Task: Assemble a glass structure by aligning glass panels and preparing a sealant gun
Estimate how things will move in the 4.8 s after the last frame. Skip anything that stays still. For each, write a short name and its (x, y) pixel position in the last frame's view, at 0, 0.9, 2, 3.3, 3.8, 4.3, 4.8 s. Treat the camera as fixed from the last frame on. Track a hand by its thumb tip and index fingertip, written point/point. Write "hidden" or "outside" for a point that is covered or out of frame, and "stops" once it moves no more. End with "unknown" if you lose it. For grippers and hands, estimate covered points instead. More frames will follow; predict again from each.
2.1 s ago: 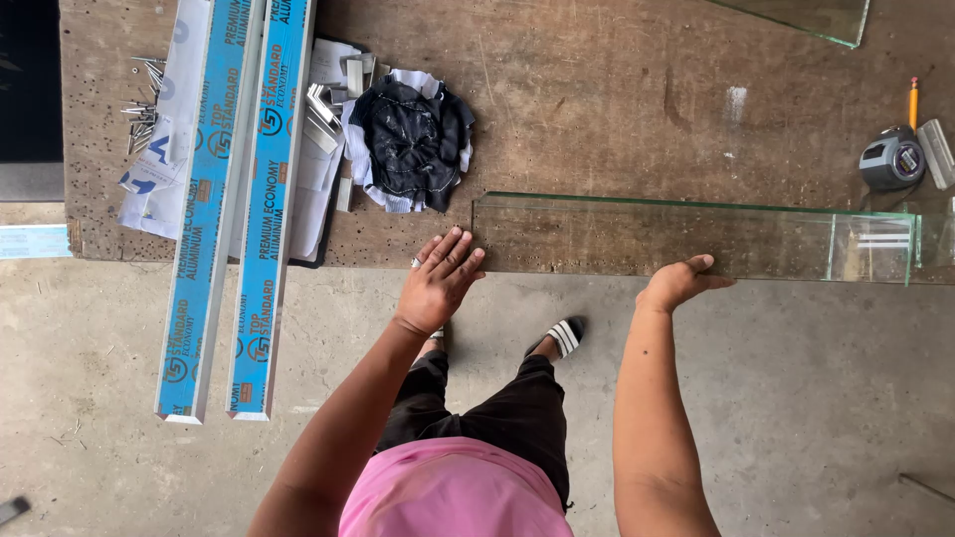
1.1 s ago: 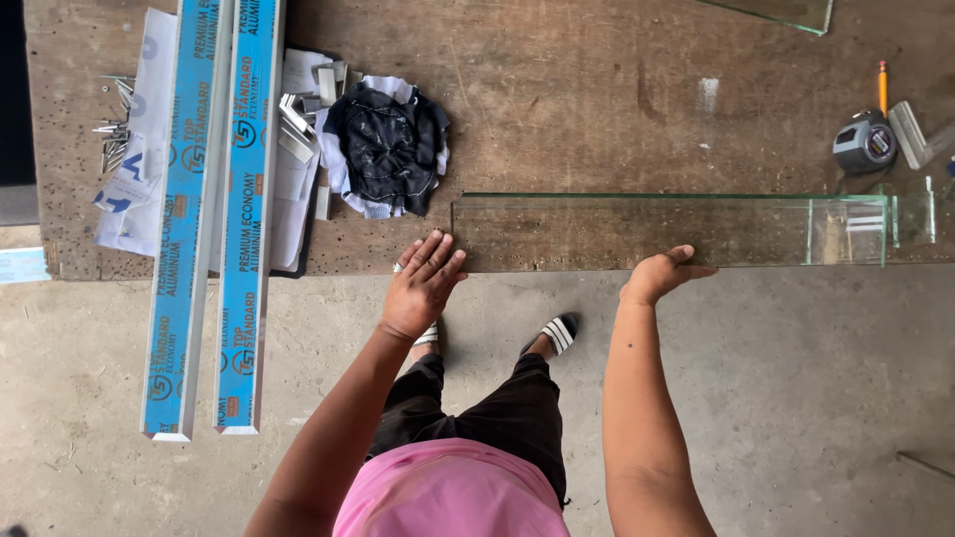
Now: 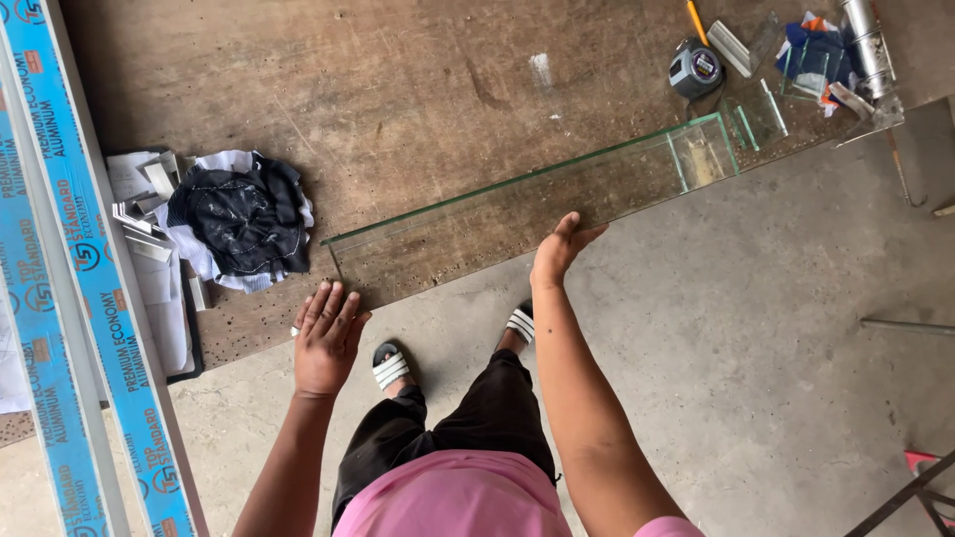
left hand: (370, 311)/(357, 294) (544, 326)/(536, 313) (528, 332)/(515, 326) (767, 173)/(771, 165) (766, 171)/(773, 165) (767, 170)/(773, 164) (717, 191)/(730, 175)
right hand: (575, 213)/(606, 225) (769, 205)/(781, 191) (775, 190)/(785, 173) (700, 196)/(710, 185) (705, 193)/(713, 184) (703, 194)/(710, 185) (717, 176)/(697, 139)

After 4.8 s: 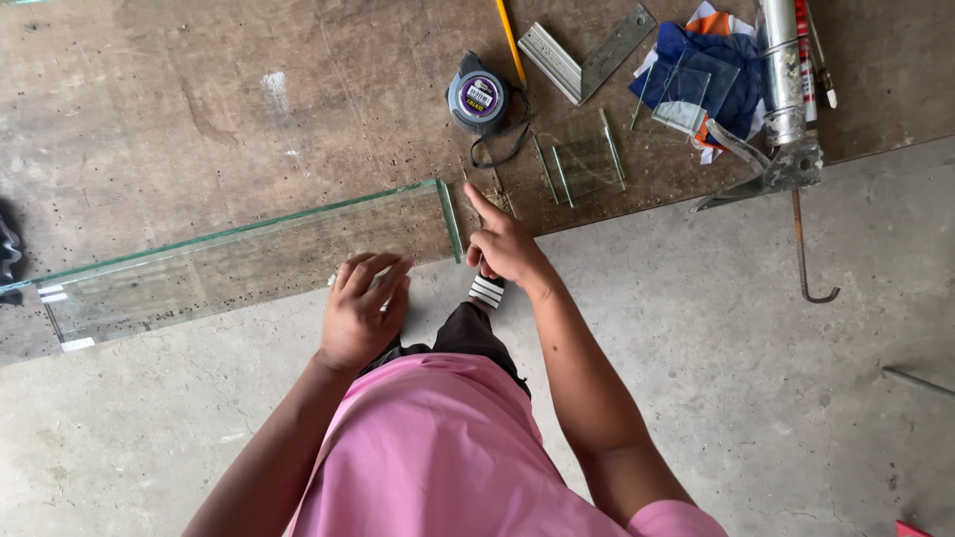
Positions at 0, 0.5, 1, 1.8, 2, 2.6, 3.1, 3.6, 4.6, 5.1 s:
left hand: (401, 277)/(409, 262) (423, 295)/(415, 244) (404, 267)/(409, 246) (395, 194)/(413, 187) (417, 172)/(445, 178) (418, 178)/(430, 191) (418, 178)/(429, 192) (425, 176)/(435, 188) (372, 209)/(403, 185) (301, 364)/(312, 344)
right hand: (477, 238)/(467, 186) (486, 259)/(457, 217) (430, 325)/(428, 257) (423, 250)/(422, 251) (416, 247)/(432, 226) (416, 253)/(433, 230) (408, 289)/(439, 239) (432, 316)/(460, 276) (544, 293)/(557, 253) (615, 213)/(599, 218)

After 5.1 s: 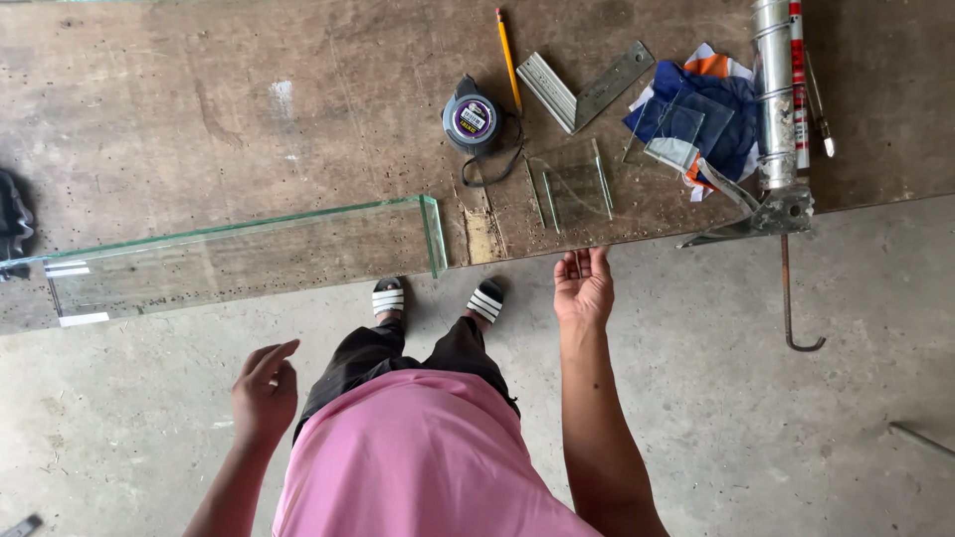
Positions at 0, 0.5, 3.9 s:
left hand: (284, 364)/(297, 346) (261, 404)/(272, 383) (48, 271)/(51, 266)
right hand: (608, 245)/(593, 248) (593, 247)/(602, 244) (399, 436)/(420, 439)

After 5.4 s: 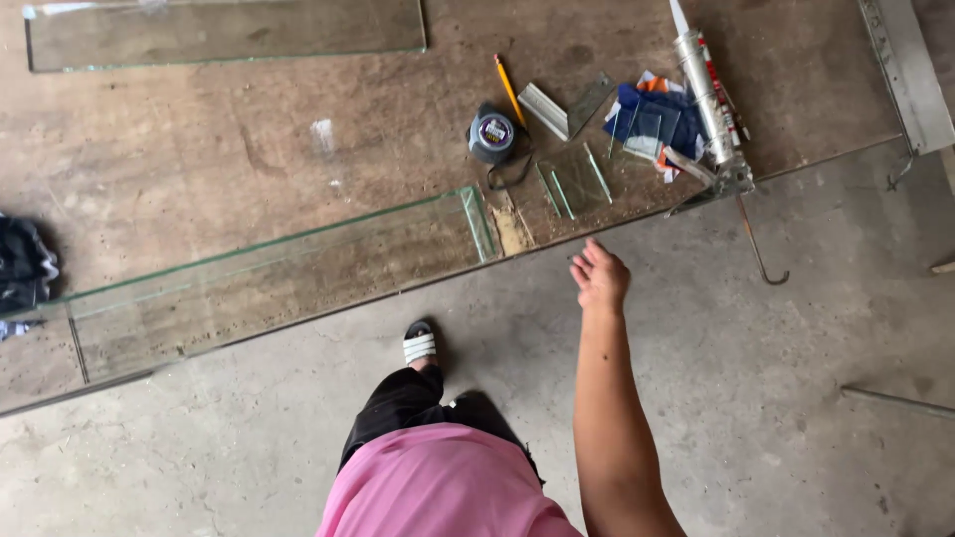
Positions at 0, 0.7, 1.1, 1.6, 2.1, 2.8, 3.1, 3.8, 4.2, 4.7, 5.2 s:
small square glass piece: (573, 180) (573, 180) (573, 180) (568, 174) (593, 189) (519, 303) (541, 308) (496, 328) (415, 333) (376, 256) (381, 254)
right hand: (594, 235)/(591, 243) (618, 252)/(620, 233) (570, 188)/(600, 153) (573, 191)/(612, 147) (602, 203)/(613, 175) (536, 326)/(554, 262) (557, 331)/(581, 268) (594, 232)/(592, 239) (438, 331)/(440, 318) (387, 256)/(394, 257) (382, 257)/(390, 253)

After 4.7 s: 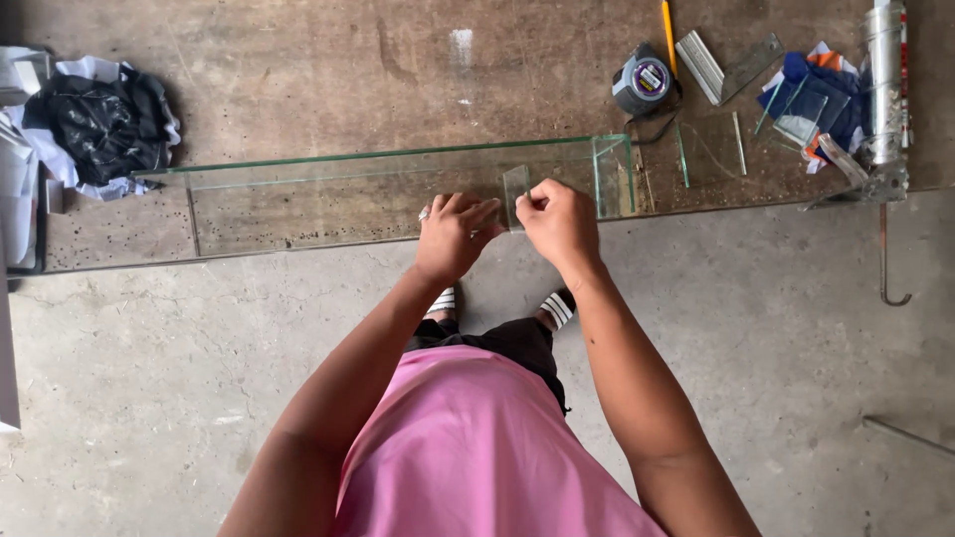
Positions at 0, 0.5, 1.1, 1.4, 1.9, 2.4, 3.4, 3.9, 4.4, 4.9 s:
left hand: (498, 230)/(498, 204) (509, 223)/(505, 196) (506, 221)/(506, 193) (504, 220)/(506, 192) (504, 219)/(505, 191) (504, 217)/(506, 191) (500, 217)/(499, 187) (498, 218)/(499, 188) (497, 216)/(496, 189) (398, 239)/(392, 224)
right hand: (523, 201)/(528, 203) (516, 200)/(523, 198) (518, 196)/(523, 193) (517, 194)/(523, 191) (514, 192)/(520, 189) (514, 191)/(521, 189) (499, 193)/(512, 188) (498, 192)/(514, 187) (503, 187)/(517, 185) (559, 190)/(562, 193)

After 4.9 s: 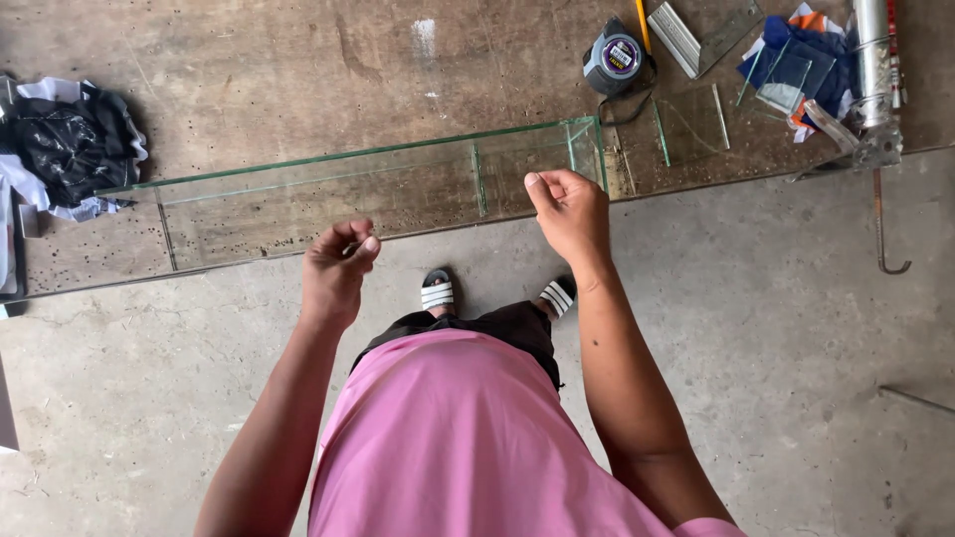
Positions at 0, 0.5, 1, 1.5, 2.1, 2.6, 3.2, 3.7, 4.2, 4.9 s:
small square glass piece: (479, 179) (479, 179) (477, 180) (524, 235) (685, 270) (780, 175) (759, 142) (759, 160) (740, 164) (729, 167)
metal caulking gun with sealant tube: (876, 67) (876, 67) (876, 67) (876, 67) (876, 67) (876, 67) (894, 53) outside outside outside
left hand: (371, 239)/(364, 224) (358, 285)/(350, 274) (379, 298)/(381, 294) (389, 298)/(391, 307) (675, 280)/(707, 245) (757, 173)/(770, 180) (754, 157)/(755, 140) (761, 165)/(754, 152) (741, 166)/(742, 147) (723, 157)/(724, 153)
right hand: (528, 177)/(534, 180) (488, 185)/(511, 174) (461, 180)/(494, 181) (530, 241)/(539, 258) (669, 287)/(699, 298) (839, 175)/(832, 189) (886, 143)/(875, 139) outside outside outside

